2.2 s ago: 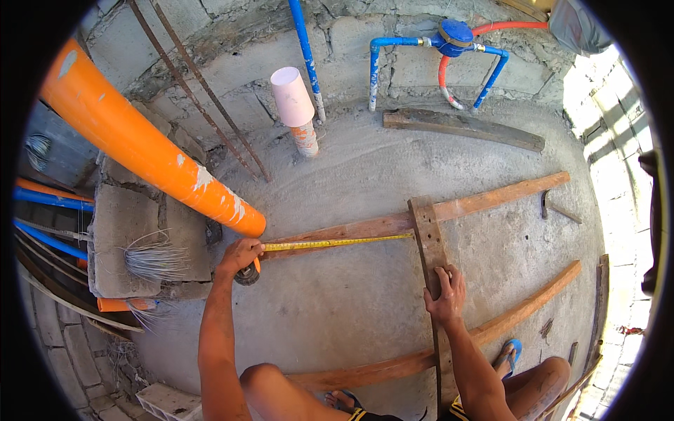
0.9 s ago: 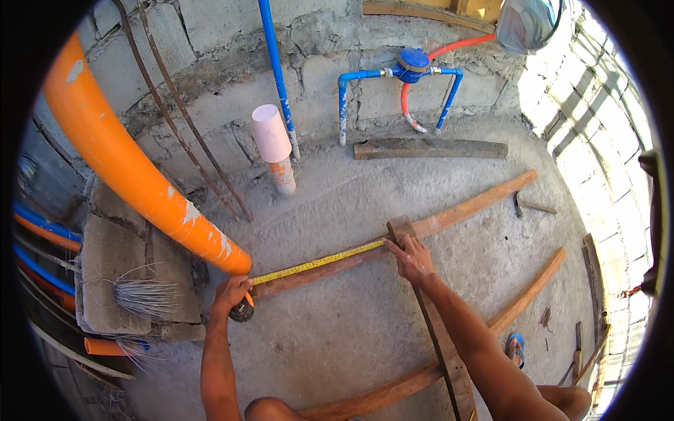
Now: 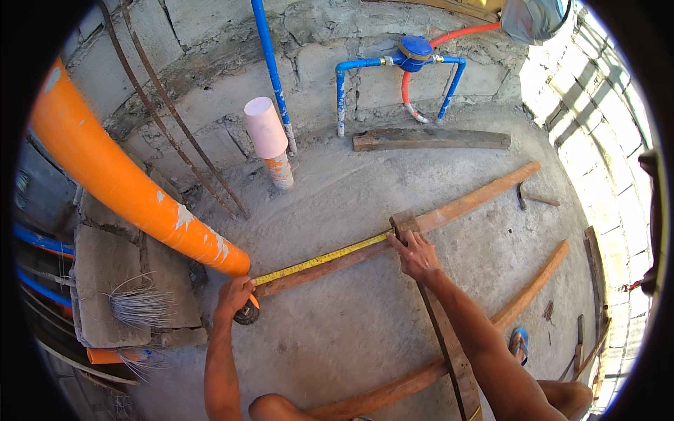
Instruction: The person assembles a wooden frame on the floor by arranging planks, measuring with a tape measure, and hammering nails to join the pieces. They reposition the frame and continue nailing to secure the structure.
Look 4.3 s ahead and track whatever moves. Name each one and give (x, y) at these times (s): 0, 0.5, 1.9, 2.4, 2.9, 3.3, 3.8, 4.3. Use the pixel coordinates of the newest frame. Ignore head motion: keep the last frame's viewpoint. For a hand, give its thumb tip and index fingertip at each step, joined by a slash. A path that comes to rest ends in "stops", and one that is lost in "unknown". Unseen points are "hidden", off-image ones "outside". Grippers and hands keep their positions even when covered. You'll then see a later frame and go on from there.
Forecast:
black and orange tape measure: (246, 310) (249, 311) (235, 320) (240, 319) (237, 317) (234, 316) (233, 412) outside
left hand: (254, 281)/(250, 287) (254, 281)/(250, 287) (235, 293)/(234, 295) (236, 291)/(238, 292) (238, 291)/(238, 293) (236, 290)/(236, 294) (229, 387)/(232, 393) outside
right hand: (405, 253)/(391, 233) (404, 253)/(391, 236) (410, 248)/(398, 235) (410, 250)/(398, 236) (409, 252)/(398, 235) (409, 250)/(397, 237) (430, 257)/(425, 249) (460, 359)/(457, 353)

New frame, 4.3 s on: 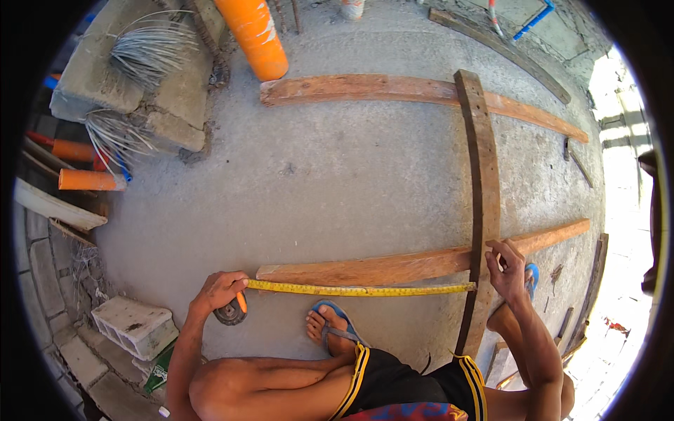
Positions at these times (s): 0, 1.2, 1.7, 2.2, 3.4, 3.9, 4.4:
black and orange tape measure: (231, 308) (237, 312) (233, 311) (231, 309) (219, 267) (225, 260) (231, 256)
yellow pencil: hidden (510, 274) (483, 274) (469, 266) hidden hidden hidden
left hand: (245, 282)/(243, 286) (255, 284)/(252, 288) (244, 285)/(243, 288) (241, 283)/(240, 286) (227, 236)/(228, 240) (226, 231)/(227, 225) (225, 238)/(217, 228)
right hand: (489, 255)/(488, 244) (527, 249)/(514, 243) (480, 272)/(482, 270) (472, 271)/(475, 269) unknown

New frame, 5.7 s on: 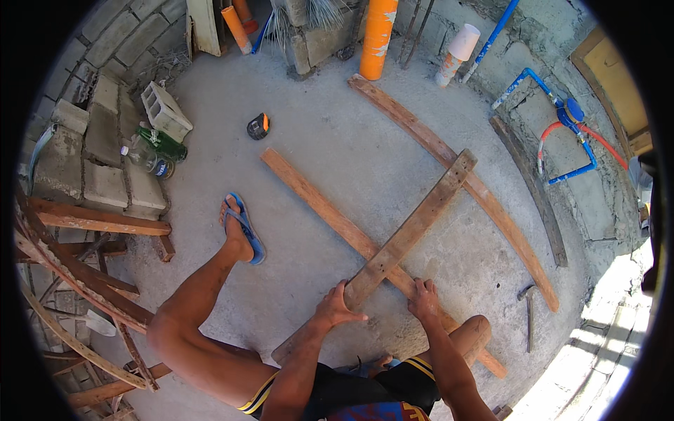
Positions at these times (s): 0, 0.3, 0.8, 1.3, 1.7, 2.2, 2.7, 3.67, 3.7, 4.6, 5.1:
dark brown plank with nail holes: (392, 253) (393, 258) (396, 254) (408, 230) (404, 233) (392, 257) (393, 259) (395, 261) (396, 261) (394, 254) (394, 247)
long reddish wooden plank: (369, 248) (374, 246) (376, 245) (361, 250) (361, 248) (363, 248) (361, 261) (362, 264) (363, 264) (360, 262) (349, 266)
left hand: (360, 310)/(341, 275) (361, 314)/(349, 284) (369, 311)/(349, 283) (369, 294)/(360, 262) (367, 295)/(347, 264) (355, 314)/(346, 284) (358, 314)/(347, 282) (360, 314)/(351, 280) (359, 313)/(351, 280) (359, 311)/(350, 276) (362, 299)/(344, 271)
right hand: (411, 301)/(415, 280) (414, 302)/(418, 280) (415, 303)/(420, 280) (408, 302)/(410, 283) (410, 301)/(411, 282) (410, 301)/(411, 283) (407, 309)/(406, 290) (418, 319)/(417, 302) (418, 319)/(418, 302) (416, 316)/(416, 300) (414, 318)/(422, 296)

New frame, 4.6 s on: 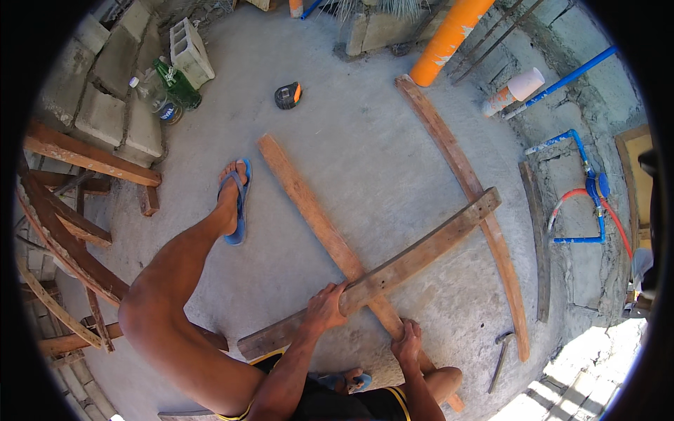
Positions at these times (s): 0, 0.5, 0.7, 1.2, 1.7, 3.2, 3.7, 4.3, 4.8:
dark brown plank with nail holes: (394, 270) (395, 263) (394, 254) (379, 235) (377, 250) (380, 284) (378, 283) (398, 268) (385, 268)
long reddish wooden plank: (351, 265) (338, 267) (341, 285) (341, 285) (341, 285) (343, 279) (343, 279) (331, 286) (334, 313)
left hand: (345, 321)/(344, 282) (351, 310)/(341, 277) (353, 295)/(334, 261) (327, 260)/(314, 247) (315, 325)/(308, 283) (337, 324)/(332, 295) (337, 324)/(332, 294) (336, 320)/(326, 296) (326, 323)/(319, 300)
right hand: (398, 337)/(403, 321) (396, 339)/(411, 320) (451, 352)/(465, 344) outside (454, 373)/(472, 363) (373, 341)/(381, 322) (372, 342)/(381, 323) (387, 321)/(391, 320) (377, 326)/(382, 325)

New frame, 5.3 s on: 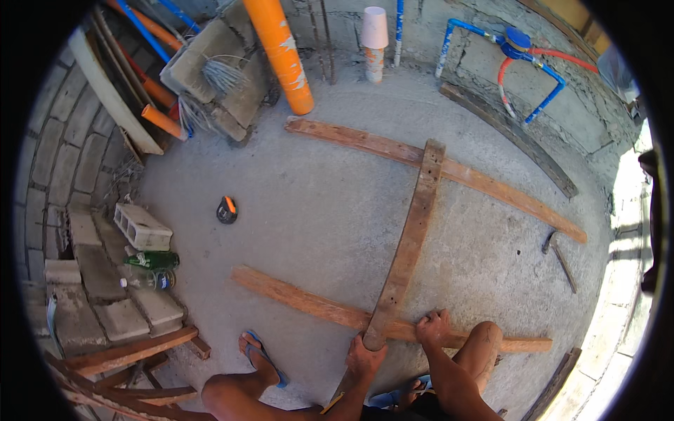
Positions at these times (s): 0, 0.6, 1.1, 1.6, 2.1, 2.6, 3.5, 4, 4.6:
dark brown plank with nail holes: (400, 274) (396, 262) (372, 264) (399, 272) stops
long reddish wooden plank: (369, 323) (385, 323) (476, 354) stops
straight rusty nail: hidden hidden hidden hidden (478, 373) (486, 359) (513, 314) (497, 308) (497, 308)
bent rusty nail: hidden hidden hidden hidden hidden (502, 401) (519, 371) (508, 295) (485, 251)
left hand: (384, 343)/(364, 332) (381, 338)/(359, 328) (370, 332)/(349, 315) (429, 274)/(409, 283) (488, 349)/(486, 347) (509, 362)/(507, 355) (512, 326)/(522, 319) (486, 292)/(486, 286) (465, 256)/(463, 251)
right hand: (426, 319)/(430, 315) (420, 313)/(425, 304) (502, 403)/(504, 402) (464, 372)/(469, 371) (475, 382)/(480, 381) (496, 380)/(495, 377) (505, 372)/(505, 369) (534, 297)/(541, 290) (551, 282)/(555, 269)

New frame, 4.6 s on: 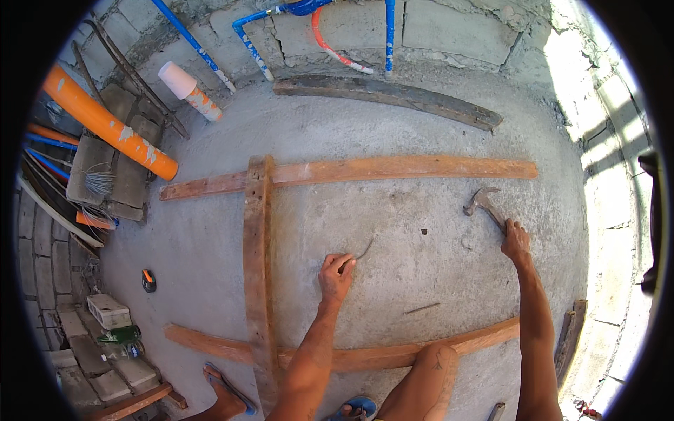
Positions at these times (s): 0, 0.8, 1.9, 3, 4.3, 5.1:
claw hammer: (495, 214) (456, 298) (402, 265) (457, 252) (409, 239) (404, 243)
bent rusty nail: (365, 249) (363, 249) (350, 248) (360, 234) (359, 225) (359, 228)
left hand: (352, 261)/(349, 255) (363, 265)/(362, 258) (353, 257)/(353, 256) (360, 244)/(357, 240) stops
right hand: (508, 242)/(508, 224) (458, 323)/(460, 313) (410, 283)/(418, 268) (452, 282)/(462, 290) (410, 269)/(421, 258) (405, 269)/(413, 256)

